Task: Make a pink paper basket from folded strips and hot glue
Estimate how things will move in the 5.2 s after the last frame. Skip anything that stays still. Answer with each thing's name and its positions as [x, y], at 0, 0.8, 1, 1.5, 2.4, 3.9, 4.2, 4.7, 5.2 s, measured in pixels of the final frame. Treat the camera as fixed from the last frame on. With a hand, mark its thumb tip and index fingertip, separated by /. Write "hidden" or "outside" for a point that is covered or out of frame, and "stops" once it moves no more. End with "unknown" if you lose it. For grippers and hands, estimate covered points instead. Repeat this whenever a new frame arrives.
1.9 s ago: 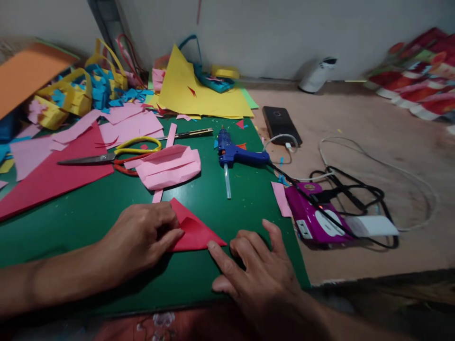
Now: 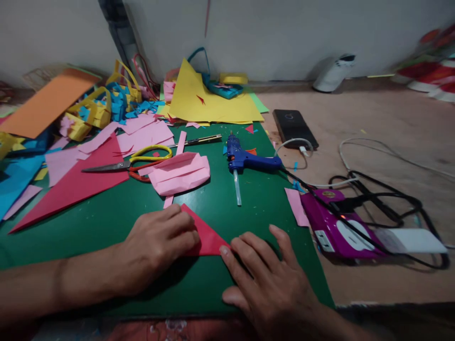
red folded paper: [203, 237] [190, 234] [189, 235] [188, 234] [182, 249] [180, 265] [187, 259] [190, 243] [190, 238]
left hand: [192, 238]/[193, 242] [176, 335]/[195, 253] [156, 323]/[178, 254] [146, 309]/[163, 256] [156, 249]/[158, 235] [180, 239]/[170, 253] [165, 309]/[175, 279] [170, 264]/[169, 270] [172, 241]/[162, 250]
right hand: [219, 281]/[220, 257] [207, 299]/[215, 252] [219, 300]/[222, 253] [232, 287]/[237, 260] [199, 243]/[195, 227] [202, 260]/[192, 247] [207, 254]/[198, 252] [198, 253]/[208, 263] [201, 237]/[209, 246]

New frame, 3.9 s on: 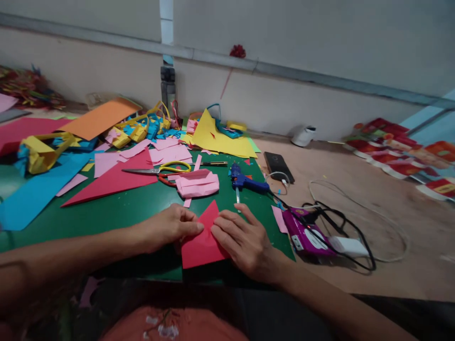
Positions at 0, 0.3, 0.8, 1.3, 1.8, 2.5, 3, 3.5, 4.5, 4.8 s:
red folded paper: [204, 241] [205, 242] [207, 232] stops
left hand: [206, 222]/[195, 235] [192, 270]/[195, 255] [193, 244]/[189, 251] [193, 230]/[183, 237] [192, 231]/[181, 236] [190, 232]/[183, 237] [189, 232]/[182, 238] [190, 232]/[182, 237] [189, 232]/[186, 233] [191, 237]/[198, 241]
right hand: [221, 236]/[211, 231] [221, 238]/[211, 241] [212, 239]/[217, 250] [213, 231]/[218, 238] [211, 230]/[219, 236] [216, 232]/[220, 238] [215, 234]/[220, 238] [215, 234]/[222, 239] [216, 233]/[222, 238] [219, 231]/[217, 227]

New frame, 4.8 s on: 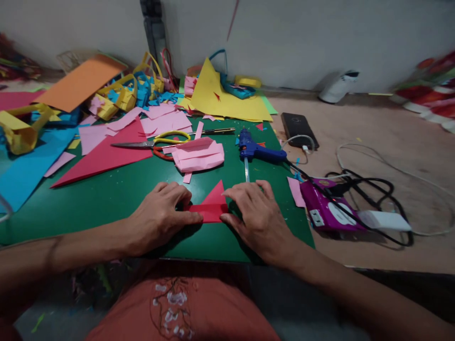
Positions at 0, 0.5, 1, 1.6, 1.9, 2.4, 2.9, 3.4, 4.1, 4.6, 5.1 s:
yellow and black craft knife: [218, 132] [218, 132] [218, 132] [218, 132] [218, 132] [211, 131] [224, 160] [243, 202] [244, 217] [241, 224] [240, 216]
left hand: [193, 215]/[201, 217] [192, 222]/[208, 222] [172, 227]/[190, 226] [173, 230]/[186, 231] [199, 260]/[209, 227] [203, 254]/[210, 228] [198, 248]/[205, 231] [195, 240]/[203, 231] [194, 233]/[206, 223] [199, 211]/[208, 213] [195, 209]/[211, 203]
right hand: [225, 208]/[222, 204] [219, 227]/[212, 221] [232, 229]/[223, 221] [230, 222]/[232, 220] [228, 227]/[226, 223] [218, 132]/[216, 125] [260, 112]/[258, 104] [267, 216]/[252, 200] [271, 226]/[255, 218] [271, 230]/[253, 222] [272, 220]/[251, 213]

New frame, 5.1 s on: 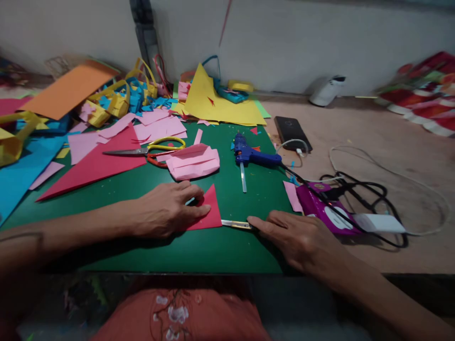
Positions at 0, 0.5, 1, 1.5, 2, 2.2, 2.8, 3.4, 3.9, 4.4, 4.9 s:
red folded paper: [209, 211] [208, 211] [207, 211] [209, 212] [207, 211] [209, 211] [209, 211] [205, 209] [203, 208] [208, 187] [207, 203]
yellow and black craft knife: [237, 224] [238, 228] [232, 230] [227, 233] [217, 230] [218, 233] [206, 239] [244, 167] [254, 182] stops
left hand: [191, 218]/[207, 211] [192, 218]/[209, 209] [192, 219]/[208, 209] [193, 220]/[207, 210] [192, 219]/[208, 208] [192, 219]/[209, 209] [195, 217]/[209, 209] [197, 225]/[196, 209] [191, 217]/[199, 203] [113, 178]/[137, 171] [197, 204]/[190, 217]
right hand: [269, 227]/[248, 220] [271, 233]/[248, 225] [269, 236]/[244, 228] [263, 236]/[237, 229] [251, 236]/[229, 228] [250, 236]/[227, 230] [243, 244]/[219, 237] [262, 187]/[257, 181] [218, 202]/[212, 207] [229, 182]/[226, 187] [227, 219]/[225, 204]

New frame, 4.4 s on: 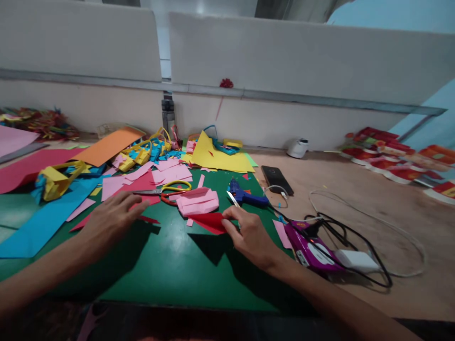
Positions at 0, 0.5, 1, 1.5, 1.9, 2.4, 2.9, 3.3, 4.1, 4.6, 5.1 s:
red folded paper: [210, 223] [209, 236] [202, 255] [214, 261] [213, 249] [215, 250] [210, 249] [211, 250] [211, 250] [215, 251] [215, 250]
left hand: [139, 212]/[155, 208] [201, 237]/[194, 249] [195, 237]/[202, 223] [202, 269]/[197, 274] [204, 262]/[200, 270] [204, 267]/[211, 252] [206, 292]/[215, 272] [210, 313]/[215, 271] [207, 316]/[219, 278] [207, 311]/[224, 280] [215, 302]/[221, 263]
right hand: [226, 219]/[223, 223] [224, 246]/[222, 233] [219, 267]/[213, 273] [228, 261]/[219, 266] [223, 258]/[222, 269] [221, 245]/[228, 258] [219, 240]/[220, 253] [218, 239]/[223, 252] [217, 237]/[224, 249] [228, 249]/[241, 258] [232, 249]/[243, 255]

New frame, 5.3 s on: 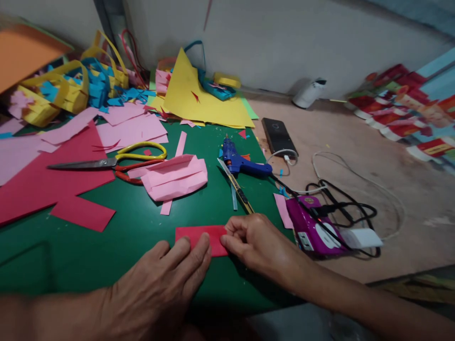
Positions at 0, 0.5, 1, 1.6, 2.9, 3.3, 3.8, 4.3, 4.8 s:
red folded paper: [202, 240] [201, 239] [205, 238] [198, 235] [204, 241] [193, 251] [182, 254] [187, 254] [198, 252]
left hand: [199, 311]/[209, 253] [200, 315]/[216, 251] [203, 302]/[212, 253] [210, 335]/[211, 250] [208, 286]/[208, 253] [196, 230]/[181, 246] [191, 227]/[171, 237] [199, 239]/[180, 236] [201, 255]/[207, 261]
right hand: [225, 234]/[237, 249] [225, 230]/[239, 247] [230, 235]/[231, 242] [211, 284]/[209, 237] [225, 262]/[211, 240] [229, 223]/[220, 229] [204, 306]/[196, 253] [203, 280]/[182, 279] [200, 252]/[203, 263]

